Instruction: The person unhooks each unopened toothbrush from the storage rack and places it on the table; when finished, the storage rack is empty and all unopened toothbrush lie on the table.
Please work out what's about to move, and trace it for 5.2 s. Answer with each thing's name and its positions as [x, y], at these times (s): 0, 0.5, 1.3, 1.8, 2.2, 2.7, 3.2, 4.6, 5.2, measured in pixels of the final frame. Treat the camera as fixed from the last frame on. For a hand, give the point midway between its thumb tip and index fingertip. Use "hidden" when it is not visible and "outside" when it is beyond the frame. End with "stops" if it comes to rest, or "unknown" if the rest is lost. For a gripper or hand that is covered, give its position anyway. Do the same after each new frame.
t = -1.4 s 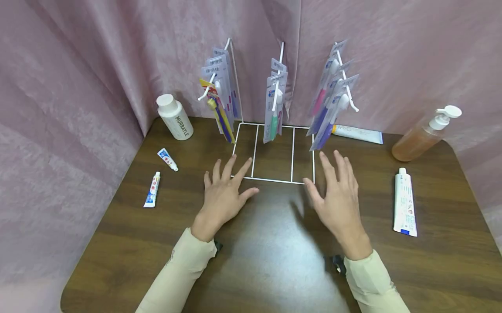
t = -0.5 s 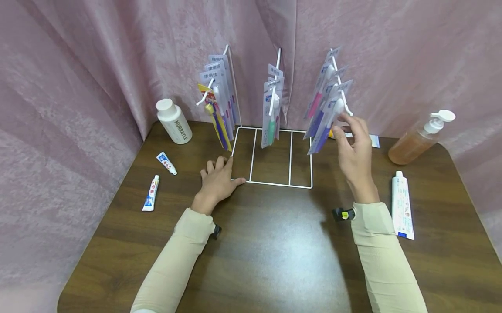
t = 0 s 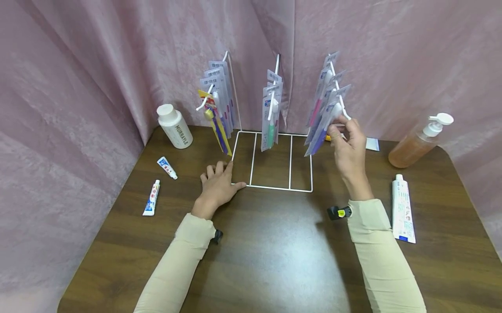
packaged purple toothbrush: [327, 122] [330, 122] [330, 158] [322, 176] stops
packaged purple toothbrush: [322, 109] [322, 109] [322, 109] [322, 109] [322, 109] [322, 109] [322, 109] [325, 111] [338, 125]
right hand: [327, 124] [331, 126] [332, 149] [322, 168] [322, 170] [322, 171] [322, 171] [326, 113] [339, 123]

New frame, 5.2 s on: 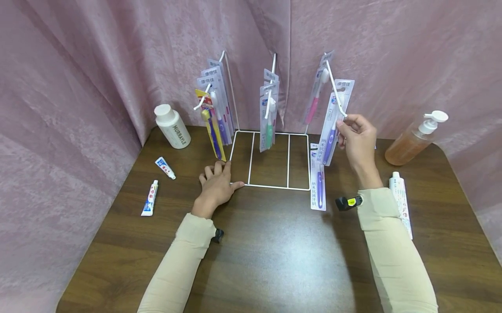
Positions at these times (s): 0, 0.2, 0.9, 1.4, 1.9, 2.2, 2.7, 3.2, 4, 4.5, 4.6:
packaged purple toothbrush: [335, 123] [335, 135] [331, 172] [331, 177] stops
right hand: [336, 122] [336, 132] [330, 160] [330, 167] [331, 168] [331, 169] [331, 169] [333, 166] [311, 97] [312, 100] [316, 101]

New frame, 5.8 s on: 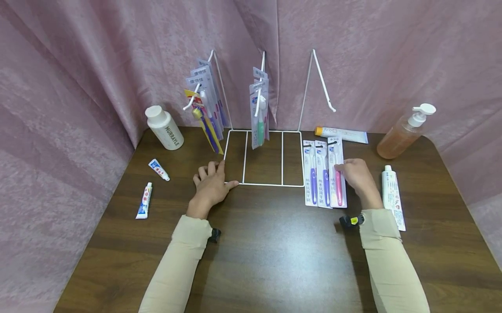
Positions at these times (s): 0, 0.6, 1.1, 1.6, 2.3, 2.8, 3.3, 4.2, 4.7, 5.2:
packaged green toothbrush: [258, 116] [258, 116] [258, 116] [258, 116] [258, 116] [258, 116] [256, 115] [261, 114] [268, 115] [288, 137]
right hand: [335, 166] [335, 169] [336, 170] [336, 170] [330, 154] [284, 113] [264, 102] [265, 105] [271, 106] [293, 127]

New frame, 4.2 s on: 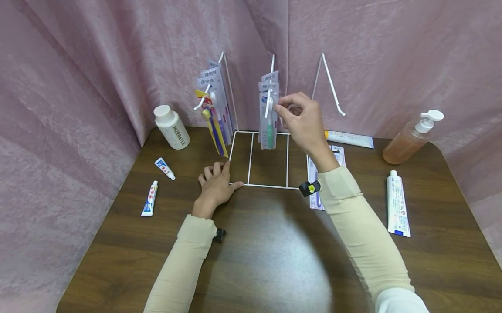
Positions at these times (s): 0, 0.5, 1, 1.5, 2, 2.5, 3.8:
packaged green toothbrush: [268, 116] [276, 117] [295, 139] [341, 160] [356, 180] stops
right hand: [273, 107] [279, 108] [300, 130] [347, 142] [358, 159] [354, 160] [352, 162]

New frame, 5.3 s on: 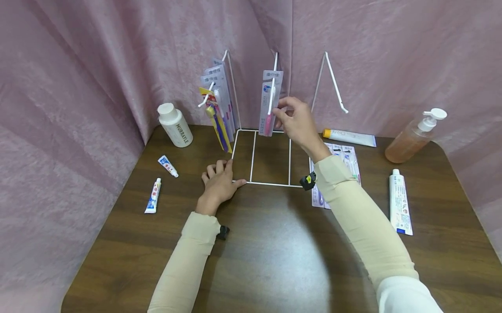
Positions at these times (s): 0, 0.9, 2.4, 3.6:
packaged pink toothbrush: [270, 103] [290, 116] [367, 178] [367, 180]
right hand: [271, 110] [292, 121] [370, 172] [368, 172]

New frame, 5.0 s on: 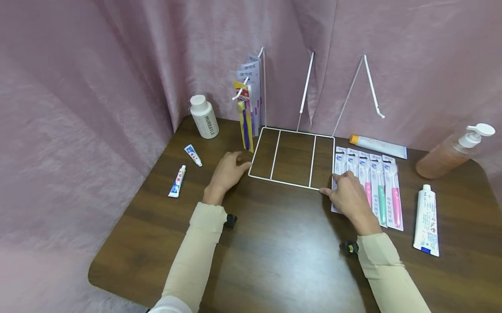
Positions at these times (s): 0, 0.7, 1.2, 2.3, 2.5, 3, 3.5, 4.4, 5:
toothbrush in yellow package: [245, 117] [245, 118] [248, 118] [245, 170] stops
left hand: [245, 156] [240, 125] [241, 128] [240, 167] [236, 168] [236, 168] [237, 169] [238, 133] [243, 118]

